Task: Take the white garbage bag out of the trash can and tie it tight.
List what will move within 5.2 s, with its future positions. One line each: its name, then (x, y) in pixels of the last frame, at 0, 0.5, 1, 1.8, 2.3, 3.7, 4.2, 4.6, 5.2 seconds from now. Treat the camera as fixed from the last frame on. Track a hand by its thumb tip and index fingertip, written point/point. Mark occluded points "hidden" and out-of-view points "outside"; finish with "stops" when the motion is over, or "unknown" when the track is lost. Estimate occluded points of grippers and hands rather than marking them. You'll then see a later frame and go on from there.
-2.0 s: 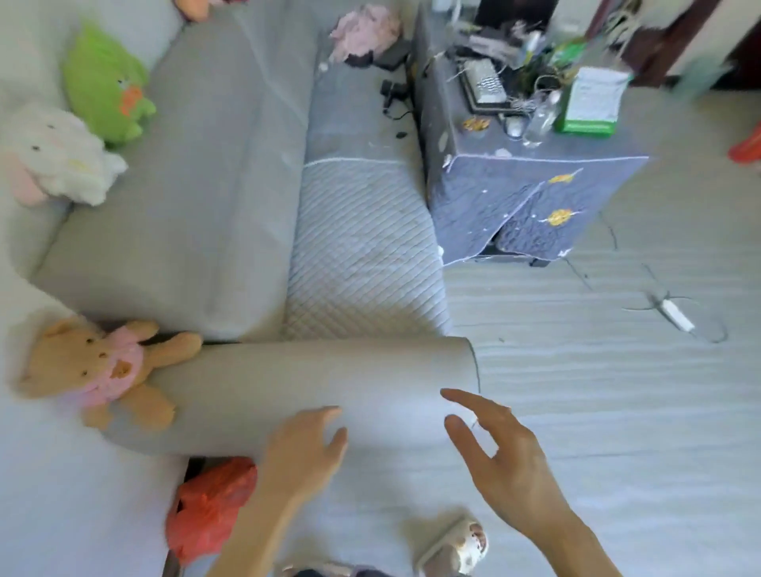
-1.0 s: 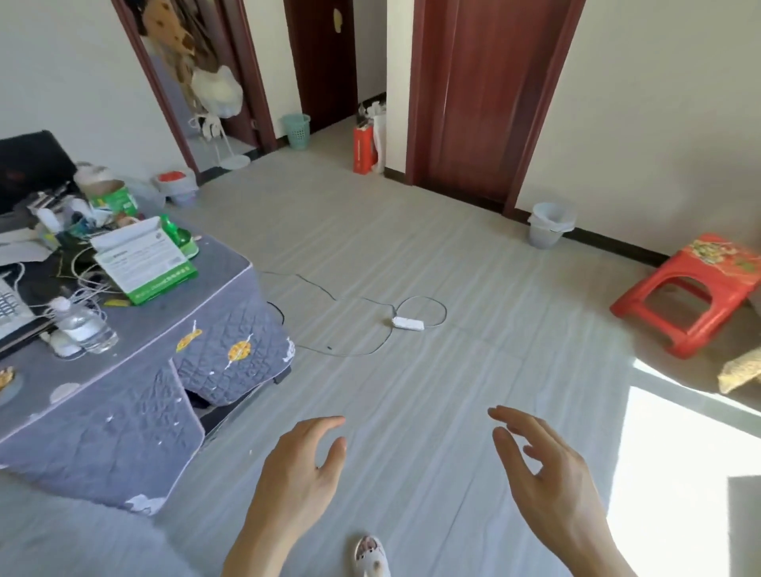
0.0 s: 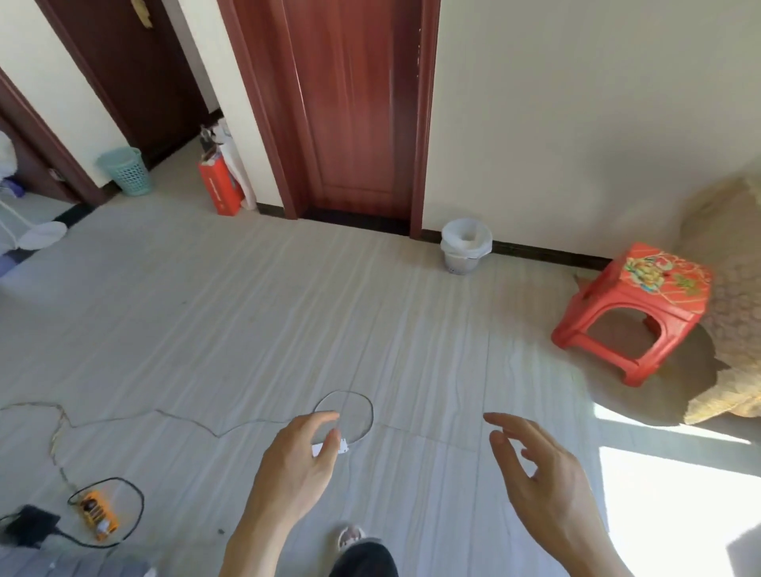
left hand: (335, 428)/(342, 413) (418, 233)/(421, 232) (464, 170)/(465, 171) (460, 189)/(460, 193) (451, 229)/(446, 221) (445, 234)/(442, 220) (444, 240)/(445, 227) (444, 233)/(445, 218) (444, 228)/(441, 232)
right hand: (498, 435)/(483, 420) (517, 237)/(509, 230) (534, 172)/(527, 165) (506, 196)/(502, 196) (481, 234)/(490, 242) (488, 227)/(488, 227) (475, 220)/(476, 222) (470, 224)/(476, 220) (485, 243)/(484, 249)

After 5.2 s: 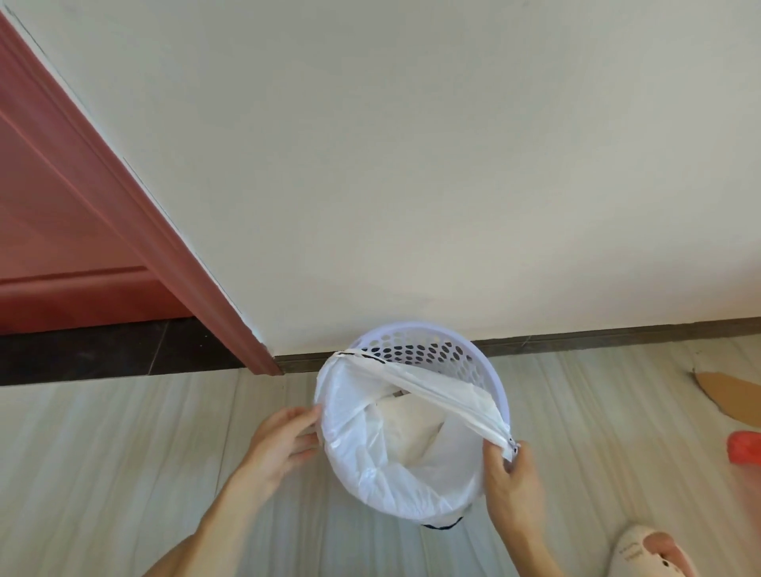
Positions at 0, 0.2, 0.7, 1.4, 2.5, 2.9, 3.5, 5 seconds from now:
white drawstring garbage bag: (409, 437) (413, 437) (411, 451) (409, 454) (438, 440) (435, 468) (452, 416) (452, 424)
left hand: (325, 410)/(320, 420) (306, 426)/(297, 432) (344, 381)/(350, 337) (337, 408)/(323, 369) (327, 456)/(316, 458) (355, 422)/(344, 431) (416, 380)/(390, 336) (489, 348)/(488, 350)
right hand: (495, 438)/(497, 461) (492, 440)/(491, 459) (477, 452)/(465, 457) (471, 435)/(466, 455) (517, 433)/(537, 423) (523, 453)/(541, 457) (514, 307)/(504, 308) (572, 272)/(551, 271)

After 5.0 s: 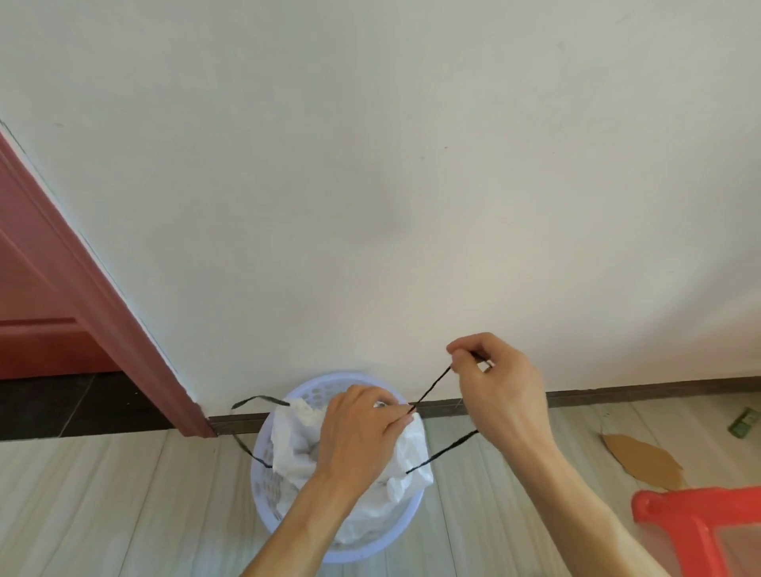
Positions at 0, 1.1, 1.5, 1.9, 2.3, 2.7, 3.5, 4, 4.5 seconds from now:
white drawstring garbage bag: (363, 488) (340, 492) (325, 518) (321, 510) (307, 508) (311, 488) (350, 472) (355, 487) (354, 487)
left hand: (408, 413)/(409, 415) (277, 510)/(267, 494) (273, 476)/(276, 496) (265, 425)/(261, 449) (272, 372)/(278, 387) (270, 334)/(269, 346) (343, 374)/(342, 386) (438, 339)/(401, 323) (409, 301)/(416, 323)
right hand: (466, 351)/(450, 350) (366, 383)/(364, 366) (306, 476)/(290, 450) (308, 445)/(320, 461) (314, 436)/(309, 430) (314, 465)/(333, 479) (429, 331)/(426, 336) (437, 299)/(443, 287) (413, 333)/(397, 309)

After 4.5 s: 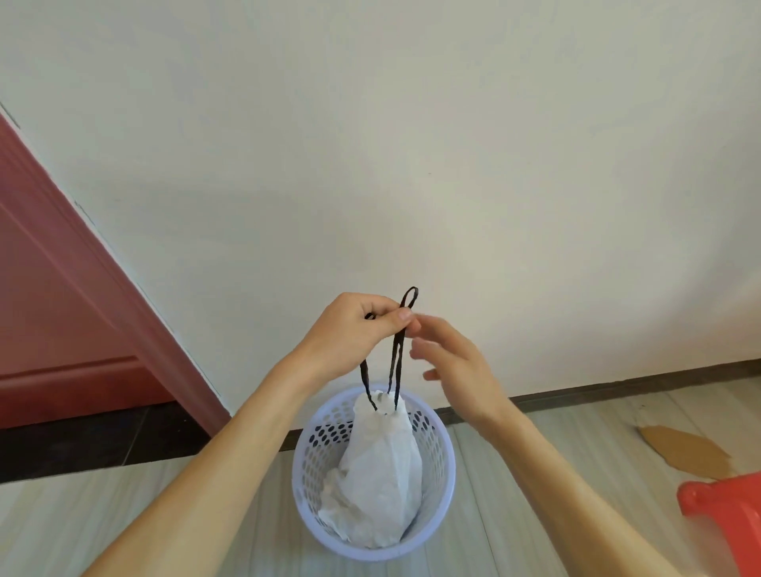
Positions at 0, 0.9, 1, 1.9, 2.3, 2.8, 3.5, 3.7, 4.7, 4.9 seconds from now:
white drawstring garbage bag: (377, 473) (359, 469) (358, 470) (359, 479) (363, 488) (361, 481) (361, 473) (365, 474) (365, 469) (371, 467)
left hand: (409, 309)/(418, 327) (367, 285)/(376, 291) (368, 282)/(376, 284) (361, 428)/(377, 389) (392, 426)/(389, 435) (379, 407)/(387, 414) (380, 400)/(389, 394) (375, 392)/(375, 393) (270, 398)/(270, 382) (327, 408)/(333, 427)
right hand: (417, 337)/(402, 316) (383, 384)/(363, 387) (381, 378)/(362, 384) (379, 380)/(371, 402) (395, 405)/(394, 420) (389, 398)/(392, 395) (382, 385)/(380, 390) (376, 385)/(379, 390) (407, 386)/(416, 400) (401, 378)/(408, 391)

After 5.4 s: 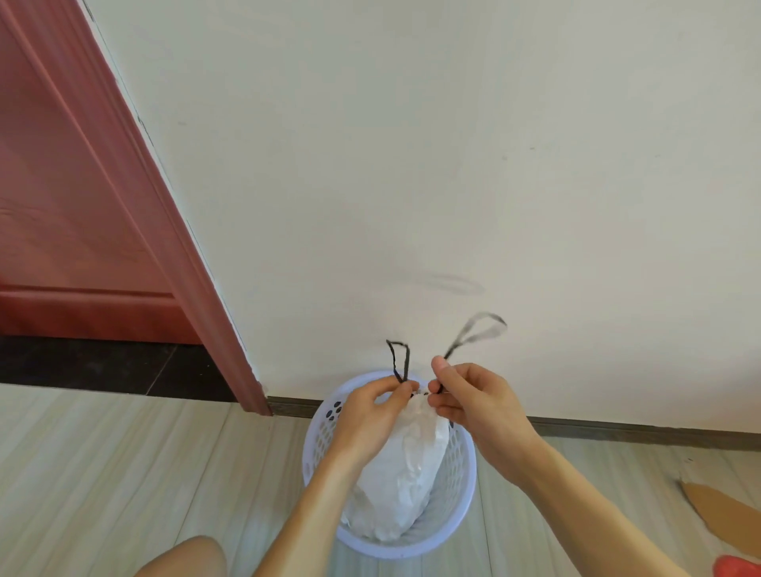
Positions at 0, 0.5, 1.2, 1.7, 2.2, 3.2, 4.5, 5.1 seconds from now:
white drawstring garbage bag: (398, 471) (409, 480) (397, 480) (387, 490) (376, 482) (395, 486) (440, 486) (389, 481)
left hand: (411, 379)/(422, 385) (422, 399)/(430, 398) (389, 419)/(396, 419) (413, 416)/(418, 423) (416, 408)/(412, 416) (373, 440)/(372, 446) (434, 429)/(445, 419) (320, 503)/(293, 442)
right hand: (435, 362)/(433, 384) (432, 384)/(426, 382) (419, 393)/(412, 401) (412, 405)/(401, 406) (416, 426)/(413, 420) (443, 404)/(459, 424) (465, 368)/(473, 400) (468, 310)/(456, 344)

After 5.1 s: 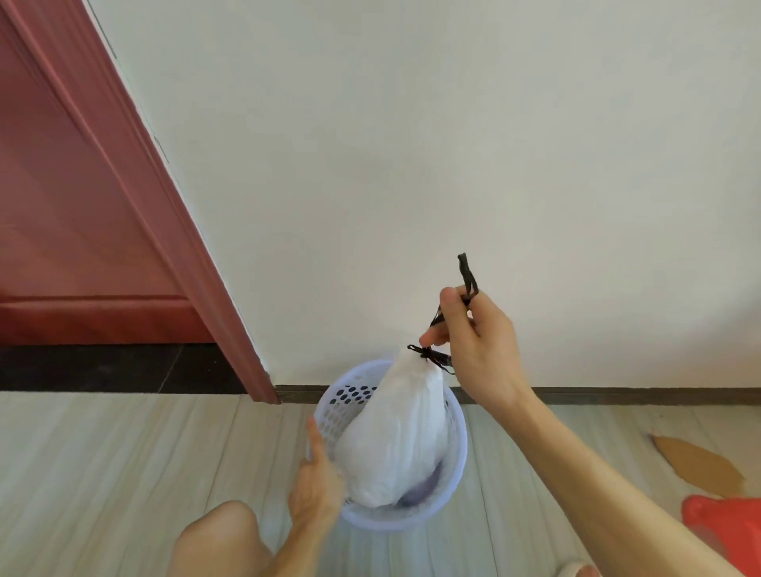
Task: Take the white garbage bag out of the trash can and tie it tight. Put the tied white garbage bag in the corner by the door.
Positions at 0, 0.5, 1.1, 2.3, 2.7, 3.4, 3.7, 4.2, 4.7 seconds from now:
white drawstring garbage bag: (394, 431) (401, 373) (405, 216) hidden hidden hidden hidden hidden hidden
left hand: (334, 471)/(306, 418) (348, 396)/(337, 389) (338, 394)/(322, 371) unknown
right hand: (451, 289)/(443, 317) (429, 208)/(421, 233) (442, 127)/(460, 159) unknown

